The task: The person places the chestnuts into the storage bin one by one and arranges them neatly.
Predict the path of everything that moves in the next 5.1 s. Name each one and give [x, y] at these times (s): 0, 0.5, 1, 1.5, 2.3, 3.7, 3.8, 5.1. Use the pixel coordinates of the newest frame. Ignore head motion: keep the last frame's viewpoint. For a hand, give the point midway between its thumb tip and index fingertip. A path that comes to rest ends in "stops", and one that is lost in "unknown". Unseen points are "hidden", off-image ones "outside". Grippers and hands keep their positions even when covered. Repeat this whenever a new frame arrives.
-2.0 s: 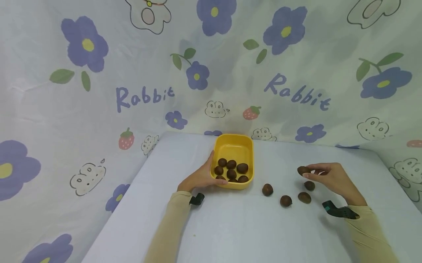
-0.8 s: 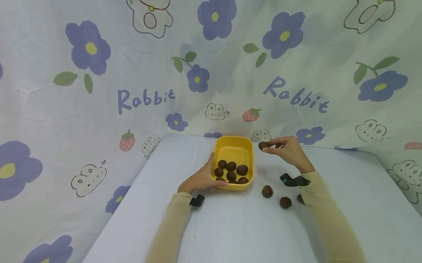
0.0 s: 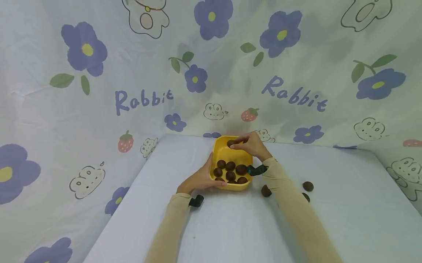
brown chestnut: [231, 144] [223, 150] [223, 155] stops
right hand: [226, 145] [218, 152] [217, 157] [217, 158] [250, 148] [262, 189] [262, 189] [258, 193]

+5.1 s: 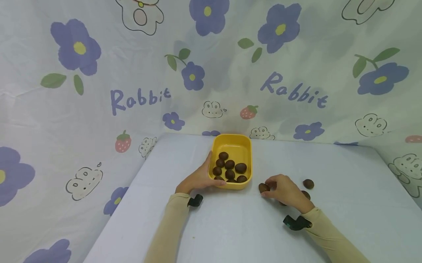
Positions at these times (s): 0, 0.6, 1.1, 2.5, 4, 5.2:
brown chestnut: [264, 188] [265, 180] [258, 157] [228, 141] [224, 149] [225, 151]
right hand: [257, 192] [259, 182] [252, 160] [223, 142] [220, 150] [247, 139]

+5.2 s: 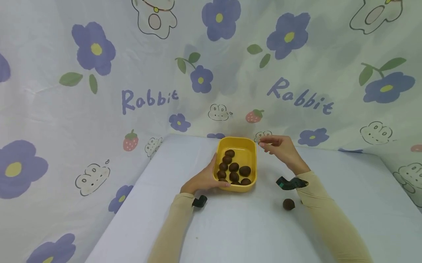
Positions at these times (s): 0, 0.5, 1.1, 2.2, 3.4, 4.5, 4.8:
brown chestnut: [312, 189] [312, 189] [312, 189] [313, 188] [304, 172] [262, 152] [253, 152]
right hand: [253, 142] [295, 157] [310, 168] [307, 189] [299, 174] [258, 154] [248, 153]

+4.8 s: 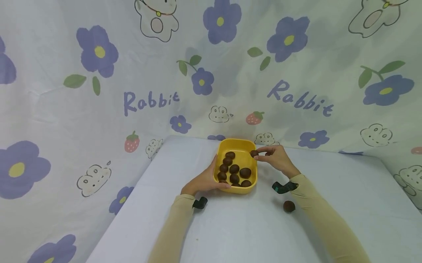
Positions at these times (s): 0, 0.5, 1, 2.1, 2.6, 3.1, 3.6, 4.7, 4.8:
brown chestnut: [254, 153] [245, 158] [242, 161] [240, 164] stops
right hand: [249, 155] [239, 160] [237, 163] [234, 164] [254, 153] [296, 168] [309, 190] [304, 205] [303, 206]

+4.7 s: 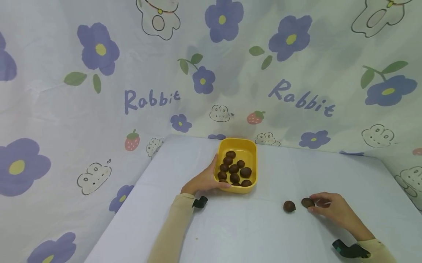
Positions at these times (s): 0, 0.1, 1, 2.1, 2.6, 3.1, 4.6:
brown chestnut: [307, 202] [307, 202] [287, 187] [277, 164] [264, 154] [250, 159] [244, 167]
right hand: [304, 206] [304, 206] [283, 190] [273, 166] [260, 157] [245, 161] [239, 168]

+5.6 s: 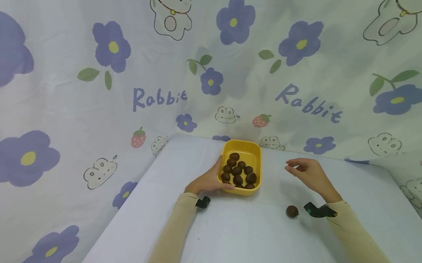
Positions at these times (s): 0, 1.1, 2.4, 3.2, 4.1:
brown chestnut: [292, 211] [292, 211] [292, 211] [292, 196] [273, 161]
right hand: [280, 167] [293, 195] [288, 213] [288, 198] [270, 163]

